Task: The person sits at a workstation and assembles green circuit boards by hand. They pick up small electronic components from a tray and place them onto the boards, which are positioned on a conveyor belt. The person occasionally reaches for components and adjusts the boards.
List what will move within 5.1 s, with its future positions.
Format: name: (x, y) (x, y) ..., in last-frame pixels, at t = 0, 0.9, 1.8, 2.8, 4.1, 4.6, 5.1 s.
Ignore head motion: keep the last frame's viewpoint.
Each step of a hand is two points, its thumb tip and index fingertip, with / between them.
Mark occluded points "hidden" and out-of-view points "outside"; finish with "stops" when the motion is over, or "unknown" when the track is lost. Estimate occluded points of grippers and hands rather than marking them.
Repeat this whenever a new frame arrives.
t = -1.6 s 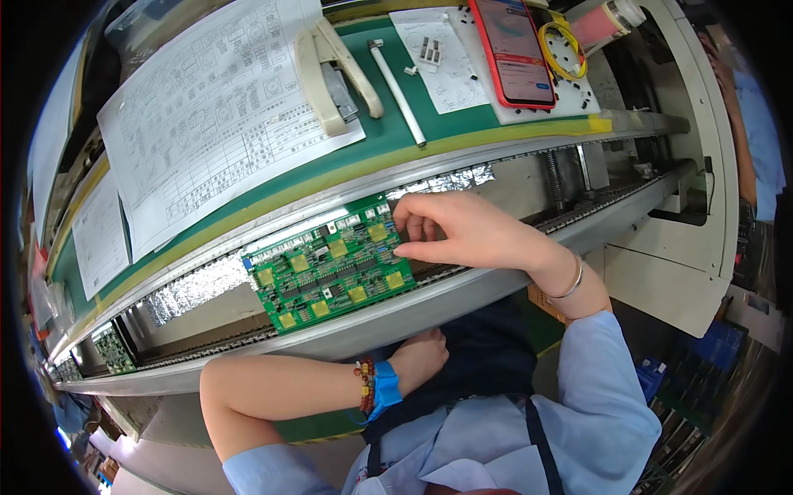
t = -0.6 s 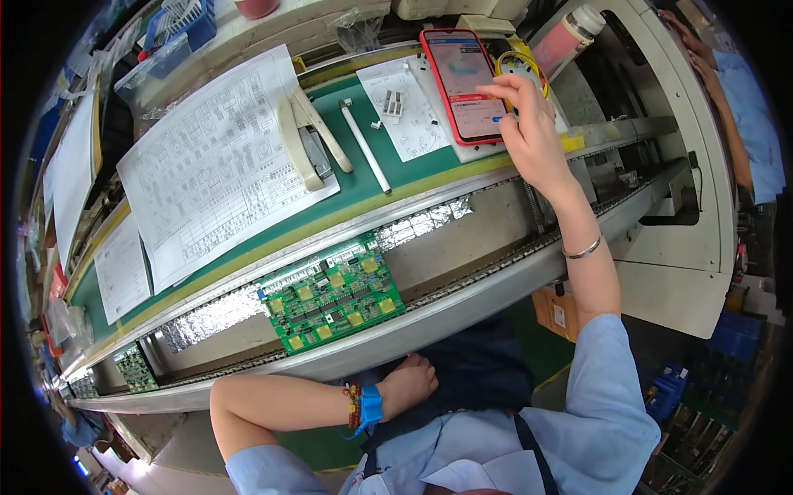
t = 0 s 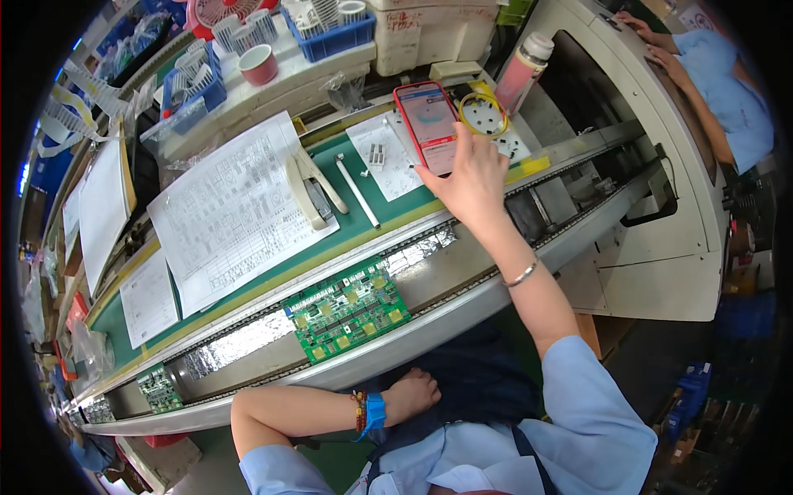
smartphone in red case: (430, 126) (651, 55) (641, 51) hidden hidden hidden (636, 58)
green circuit board: (347, 313) (347, 313) (347, 313) (363, 299) (365, 301) (372, 298) (380, 287)
left hand: (424, 399)/(429, 393) (412, 380)/(422, 373) (426, 388)/(441, 379) (472, 384)/(469, 379) (467, 390)/(463, 386) (467, 389)/(462, 386) (453, 383)/(451, 380)
right hand: (426, 172)/(462, 123) (647, 75)/(675, 75) (654, 64)/(648, 57) (426, 268)/(426, 266) (424, 300)/(398, 299) (426, 300)/(397, 298) (427, 297)/(427, 291)

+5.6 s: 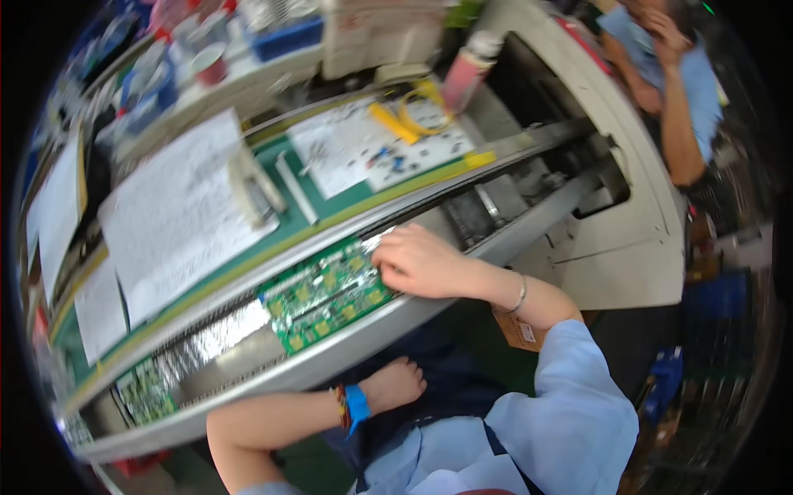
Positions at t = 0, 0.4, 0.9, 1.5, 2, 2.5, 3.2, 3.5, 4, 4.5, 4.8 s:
green circuit board: (327, 295) (301, 315) (306, 321) (310, 326) (309, 326) (312, 325) (315, 322) (317, 320) (320, 315) stops
left hand: (409, 389)/(407, 386) (423, 389)/(419, 385) (428, 398)/(421, 395) (431, 399)/(423, 396) (428, 403)/(419, 399) (428, 404)/(419, 400) (430, 399)/(419, 393) (432, 401)/(422, 395) stops
right hand: (386, 271)/(384, 265) (353, 289)/(349, 282) (357, 296)/(356, 287) (354, 299)/(357, 288) (354, 300)/(356, 288) (356, 299)/(356, 288) (357, 298)/(358, 287) (357, 297)/(359, 285) (358, 295)/(360, 283) stops

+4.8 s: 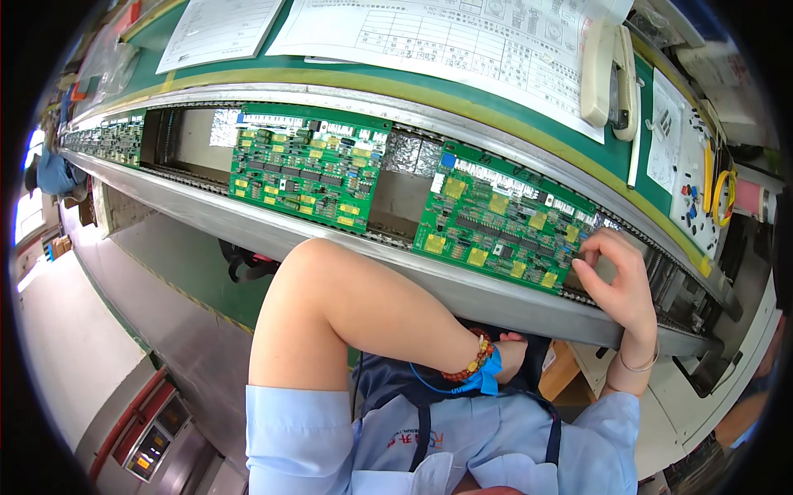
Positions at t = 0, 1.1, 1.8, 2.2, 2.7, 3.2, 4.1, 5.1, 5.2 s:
green circuit board: (506, 220) (511, 224) (512, 224) (511, 226) (524, 228) (544, 239) (568, 266) (568, 248) (570, 250)
left hand: (485, 364)/(487, 351) (486, 359)/(488, 348) (486, 361)/(485, 350) (484, 362)/(482, 351) (478, 364)/(474, 355) (474, 351)/(474, 347) (483, 343)/(486, 339) (502, 345)/(504, 337) (500, 346)/(501, 337)
right hand: (579, 265)/(588, 256) (577, 269)/(587, 259) (575, 267)/(586, 259) (575, 267)/(586, 259) (567, 265)/(580, 261) (553, 262)/(562, 253) (579, 290)/(579, 278) (585, 289)/(584, 277) (586, 290)/(586, 278)

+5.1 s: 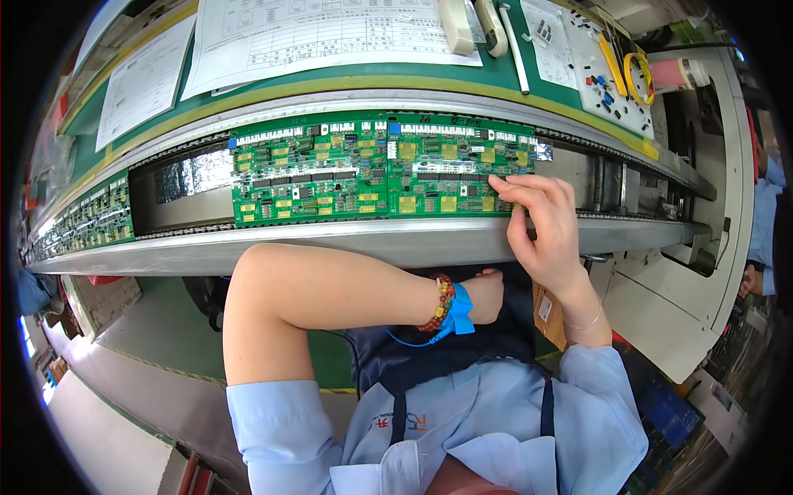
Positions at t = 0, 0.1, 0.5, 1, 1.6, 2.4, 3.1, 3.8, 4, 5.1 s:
green circuit board: (461, 167) (462, 168) (463, 168) (470, 166) (486, 171) (486, 171) (486, 171) (486, 171) (513, 176) (518, 176)
left hand: (475, 306)/(474, 299) (473, 308)/(471, 299) (468, 311)/(465, 303) (464, 311)/(465, 305) (457, 311)/(455, 304) (446, 316)/(443, 312) (434, 317)/(433, 313) (447, 314)/(444, 310) (454, 315)/(450, 311) (463, 310)/(458, 304)
right hand: (517, 210)/(507, 197) (518, 210)/(508, 197) (510, 216)/(488, 189) (503, 221)/(482, 204) (558, 235)/(549, 209) (579, 227)/(579, 223) (575, 243)/(578, 239) (537, 247)/(531, 230) (538, 249)/(533, 234) (543, 244)/(539, 231)

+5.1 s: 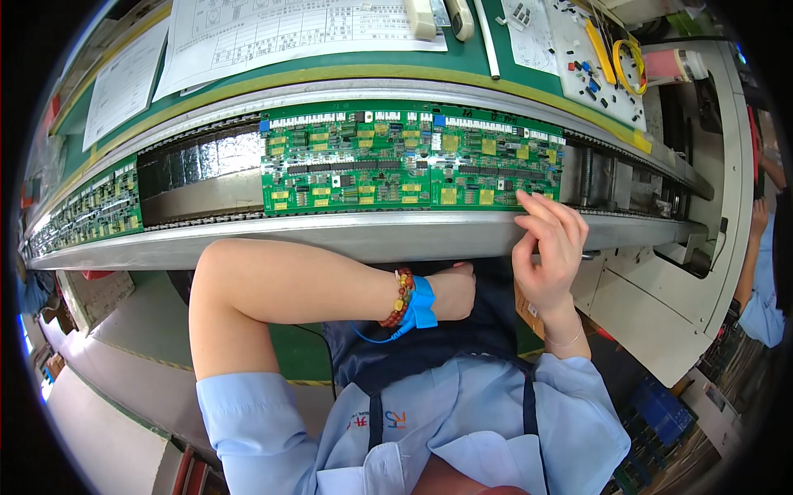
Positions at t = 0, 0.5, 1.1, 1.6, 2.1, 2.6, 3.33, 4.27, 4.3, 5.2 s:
green circuit board: (498, 162) (502, 157) (507, 162) (514, 168) (499, 161) (494, 157) (488, 157) (501, 157) (503, 156) (504, 143)
left hand: (451, 301)/(446, 295) (448, 305)/(446, 298) (449, 307)/(447, 296) (444, 303)/(446, 295) (447, 305)/(444, 299) (451, 311)/(447, 305) (453, 310)/(449, 304) (464, 312)/(463, 301) (470, 314)/(469, 303) (471, 254)/(483, 218)
right hand: (529, 234)/(524, 221) (502, 234)/(494, 228) (486, 236)/(478, 222) (464, 233)/(465, 213) (494, 227)/(489, 204) (500, 198)/(489, 166) (507, 204)/(502, 169) (512, 201)/(498, 172) (511, 198)/(496, 170) (477, 135)/(471, 123)

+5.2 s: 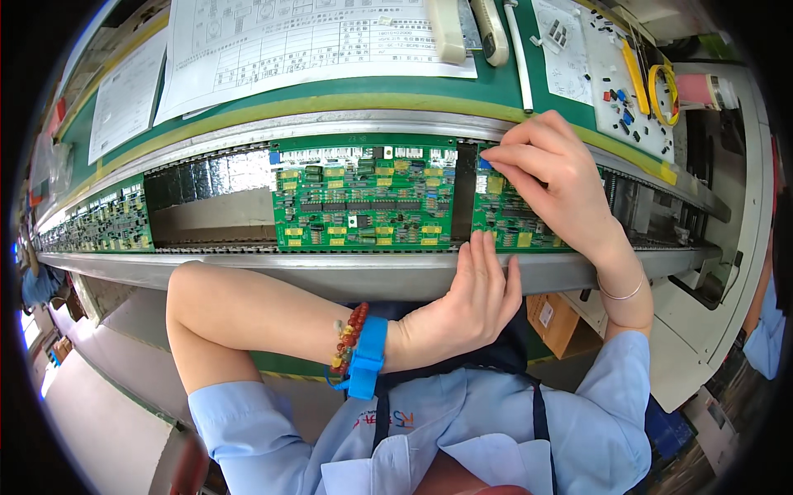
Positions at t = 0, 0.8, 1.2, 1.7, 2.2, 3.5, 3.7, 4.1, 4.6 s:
left hand: (490, 292)/(505, 256) (497, 298)/(509, 254) (496, 294)/(512, 254) (492, 290)/(508, 253) (449, 245)/(477, 199) (360, 123)/(365, 117) (310, 102)/(304, 99) (251, 72)/(247, 78) (275, 66)/(268, 87)
right hand: (506, 171)/(500, 158) (509, 174)/(502, 159) (506, 170)/(502, 157) (523, 175)/(516, 149) (596, 212)/(597, 193) (613, 199)/(612, 183) (611, 201)/(610, 183) (595, 205)/(599, 181) (593, 203)/(596, 183)

